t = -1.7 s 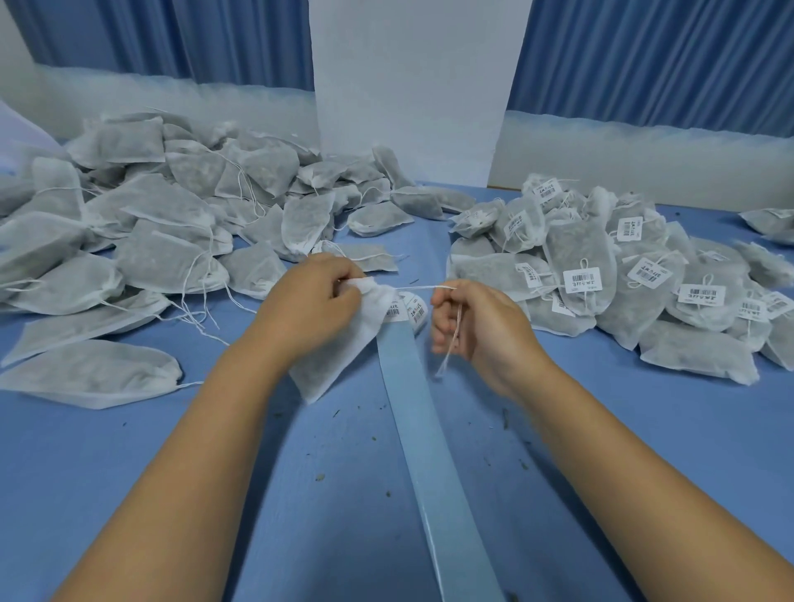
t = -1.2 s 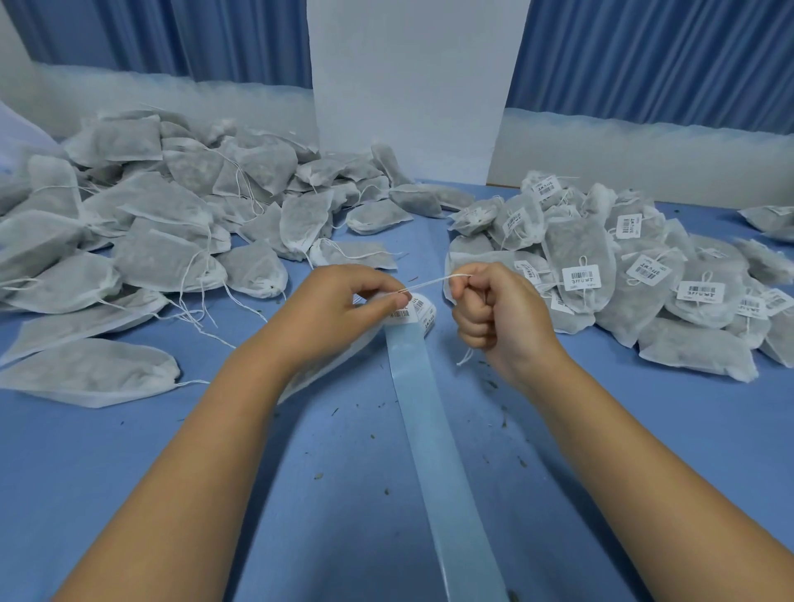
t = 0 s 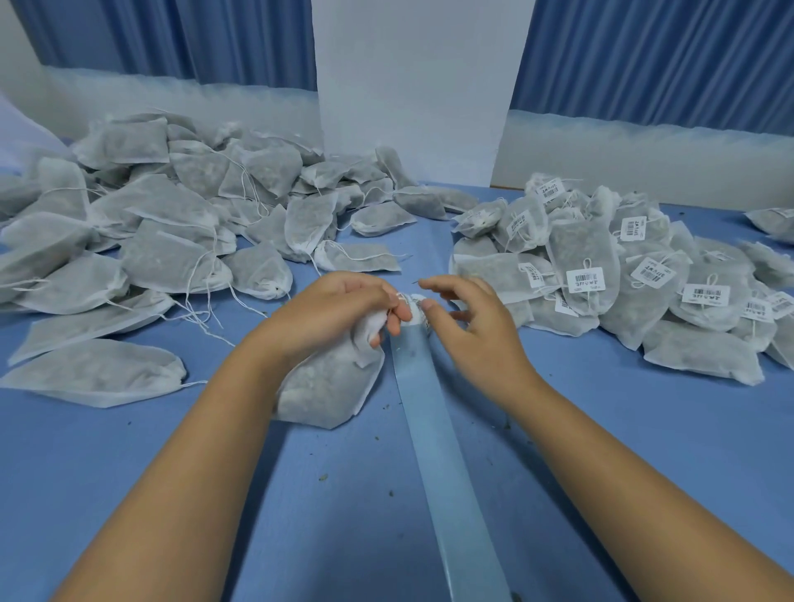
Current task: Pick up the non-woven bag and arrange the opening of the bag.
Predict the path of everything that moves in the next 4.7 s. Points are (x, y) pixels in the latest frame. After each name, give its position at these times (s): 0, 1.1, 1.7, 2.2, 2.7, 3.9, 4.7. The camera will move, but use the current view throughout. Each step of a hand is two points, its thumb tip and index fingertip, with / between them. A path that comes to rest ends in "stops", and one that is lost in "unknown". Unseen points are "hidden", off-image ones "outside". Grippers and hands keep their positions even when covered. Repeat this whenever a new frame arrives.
white non-woven drawstring bag: (330, 382) (335, 383) (336, 385) (340, 386) (344, 387) (348, 401) (352, 382)
left hand: (396, 301)/(410, 324) (400, 304)/(410, 317) (402, 314)/(409, 318) (403, 302)/(415, 314) (405, 301)/(419, 312) (420, 322)/(414, 339) (418, 318)/(403, 318)
right hand: (425, 301)/(416, 283) (406, 316)/(422, 314) (409, 319)/(405, 329) (420, 309)/(415, 308) (421, 309)/(413, 305) (453, 275)/(453, 279) (478, 251)/(474, 256)

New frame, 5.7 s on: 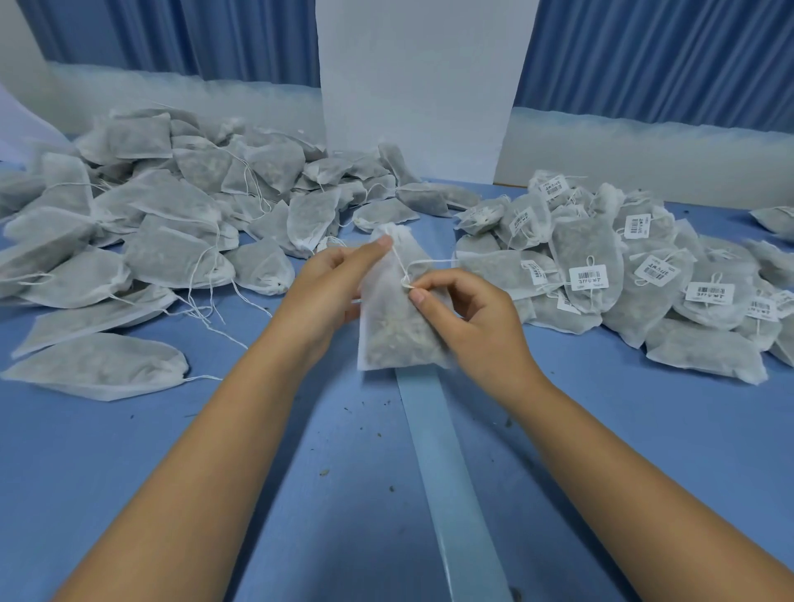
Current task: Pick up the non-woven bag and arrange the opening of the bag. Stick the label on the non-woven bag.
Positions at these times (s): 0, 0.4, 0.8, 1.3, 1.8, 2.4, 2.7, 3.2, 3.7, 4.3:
white non-woven drawstring bag: (397, 310) (362, 297) (362, 309) (374, 313) (371, 313) (372, 317) (365, 312) (365, 312) (387, 337) (396, 310)
label roll with blue backing strip: (438, 441) (438, 441) (437, 443) (437, 443) (442, 445) (446, 446) (448, 447) (442, 447) (422, 448) (422, 448)
white barcode label: hidden hidden hidden (409, 324) (411, 326) (416, 326) (409, 319) (432, 298) (405, 301) (432, 286)
left hand: (387, 241)/(388, 265) (355, 261)/(355, 266) (361, 286)/(369, 287) (374, 297)/(387, 298) (377, 308)/(400, 313) (372, 306)/(397, 314) (372, 304)/(398, 309) (368, 306)/(390, 309) (390, 304)/(394, 312) (413, 285)/(408, 302)
right hand: (413, 293)/(411, 291) (432, 295)/(440, 294) (416, 322)/(437, 316) (427, 353)/(414, 314) (408, 331)/(408, 309) (413, 330)/(414, 312) (419, 319)/(417, 301) (451, 299)/(450, 299) (413, 303)/(427, 259) (431, 288)/(457, 244)

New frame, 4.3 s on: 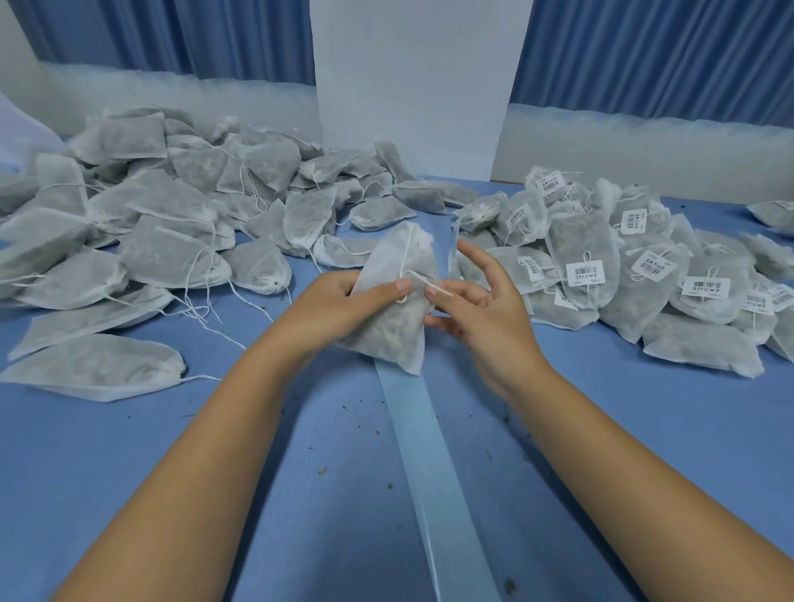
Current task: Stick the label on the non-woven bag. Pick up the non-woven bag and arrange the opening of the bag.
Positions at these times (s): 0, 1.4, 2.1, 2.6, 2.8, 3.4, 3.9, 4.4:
white non-woven drawstring bag: (392, 308) (410, 335) (409, 333) (403, 305) (392, 279) (456, 260) (454, 249) (454, 249)
white non-woven drawstring bag: (344, 251) (344, 251) (344, 251) (344, 251) (344, 251) (344, 251) (344, 251) (381, 244)
white barcode label: (428, 283) (419, 295) (419, 293) (403, 267) (381, 246) (461, 248) (449, 243) (449, 243)
left hand: (409, 282)/(405, 299) (424, 315)/(419, 307) (411, 269)/(424, 289) (389, 253)/(399, 279) (363, 235)/(380, 274) (342, 272)/(349, 274) (337, 294)/(343, 277) (346, 276)/(343, 271)
right hand: (427, 285)/(453, 241) (422, 291)/(426, 291) (422, 287)/(399, 292) (414, 283)/(410, 280) (409, 298)/(429, 266) (459, 296)/(466, 274) (460, 279)/(470, 273) (463, 291)/(455, 282)

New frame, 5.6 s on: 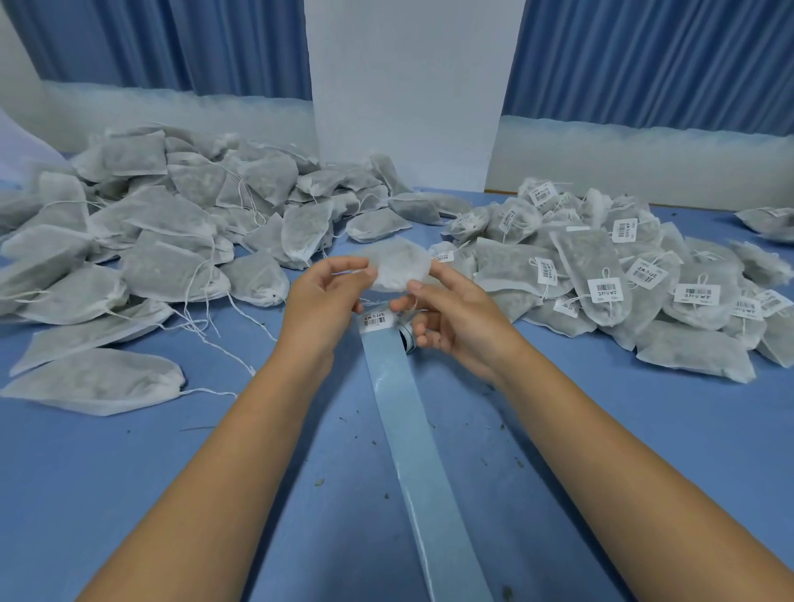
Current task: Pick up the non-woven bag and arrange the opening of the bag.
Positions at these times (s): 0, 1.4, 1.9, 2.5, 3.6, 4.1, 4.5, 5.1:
white non-woven drawstring bag: (395, 264) (343, 351) (318, 372) (333, 368) (326, 373) (320, 376) (323, 373) (327, 374)
left hand: (369, 269)/(367, 264) (402, 302)/(409, 312) (373, 287)/(390, 291) (389, 293)/(408, 301) (381, 296)/(390, 309) (384, 301)/(386, 306) (389, 299)/(395, 307) (393, 301)/(391, 303)
right hand: (406, 284)/(399, 274) (419, 282)/(413, 282) (414, 285)/(407, 279) (405, 292)/(401, 288) (390, 307)/(383, 290) (396, 306)/(393, 317) (408, 300)/(405, 291) (392, 300)/(388, 296)

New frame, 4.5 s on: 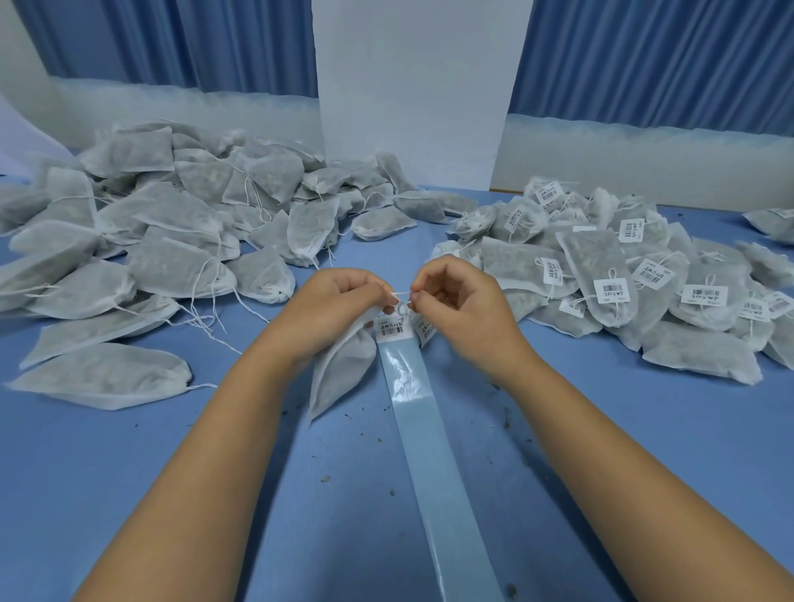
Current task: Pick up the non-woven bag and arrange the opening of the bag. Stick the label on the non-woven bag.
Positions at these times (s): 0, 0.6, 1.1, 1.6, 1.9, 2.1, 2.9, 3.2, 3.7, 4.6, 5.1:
white non-woven drawstring bag: (341, 367) (341, 369) (337, 377) (341, 386) (351, 394) (348, 383) (337, 338) (351, 313) (369, 294) (345, 302) (361, 316)
label roll with blue backing strip: (428, 447) (428, 447) (428, 447) (428, 447) (428, 447) (428, 447) (428, 447) (428, 447) (428, 447) (453, 446) (464, 435)
white barcode label: (393, 328) (393, 328) (393, 328) (393, 328) (393, 328) (393, 328) (393, 328) (393, 328) (408, 333) (427, 339) (429, 325)
left hand: (397, 297)/(403, 305) (400, 298)/(399, 301) (412, 309)/(403, 321) (412, 307)/(407, 324) (424, 313)/(410, 327) (429, 314)/(412, 325) (374, 273)/(351, 294) (348, 236)/(337, 272) (330, 228)/(353, 249) (354, 280)/(352, 285) (374, 299)/(380, 303)
right hand: (415, 297)/(413, 289) (400, 298)/(396, 293) (403, 289)/(400, 287) (436, 263)/(436, 268) (446, 265)/(445, 271) (448, 270)/(445, 277) (458, 248)/(453, 250) (397, 277)/(396, 280) (385, 289)/(382, 294) (417, 318)/(438, 327) (429, 308)/(433, 287)

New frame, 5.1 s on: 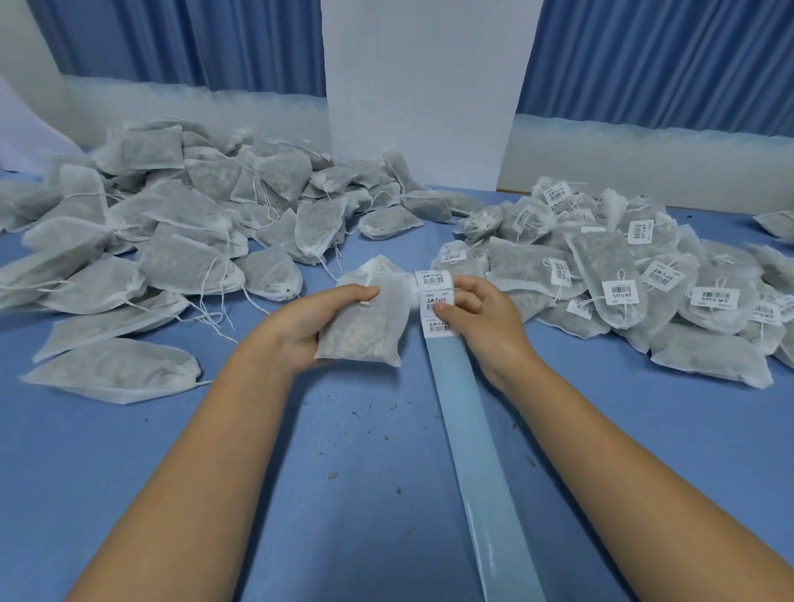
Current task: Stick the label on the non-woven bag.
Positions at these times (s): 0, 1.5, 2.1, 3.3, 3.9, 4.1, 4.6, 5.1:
white non-woven drawstring bag: (368, 314) (369, 312) (372, 314) (370, 308) (375, 316) (372, 313) (370, 323) (377, 333)
label roll with blue backing strip: (470, 434) (457, 445) (459, 449) (453, 449) (452, 450) stops
white barcode label: (437, 324) (416, 317) (415, 314) (406, 320) (410, 327) (420, 310) (448, 261) (409, 278)
left hand: (382, 298)/(387, 302) (379, 293)/(390, 296) (382, 294)/(393, 298) (383, 289)/(403, 300) (387, 296)/(393, 302) (383, 294)/(393, 299) (385, 301)/(386, 309) (404, 309)/(391, 303)
right hand: (436, 308)/(440, 286) (418, 319)/(414, 302) (424, 315)/(421, 308) (426, 317)/(421, 315) (413, 335)/(417, 330) (411, 342)/(413, 338) (453, 274)/(462, 274) (423, 284)/(423, 287)

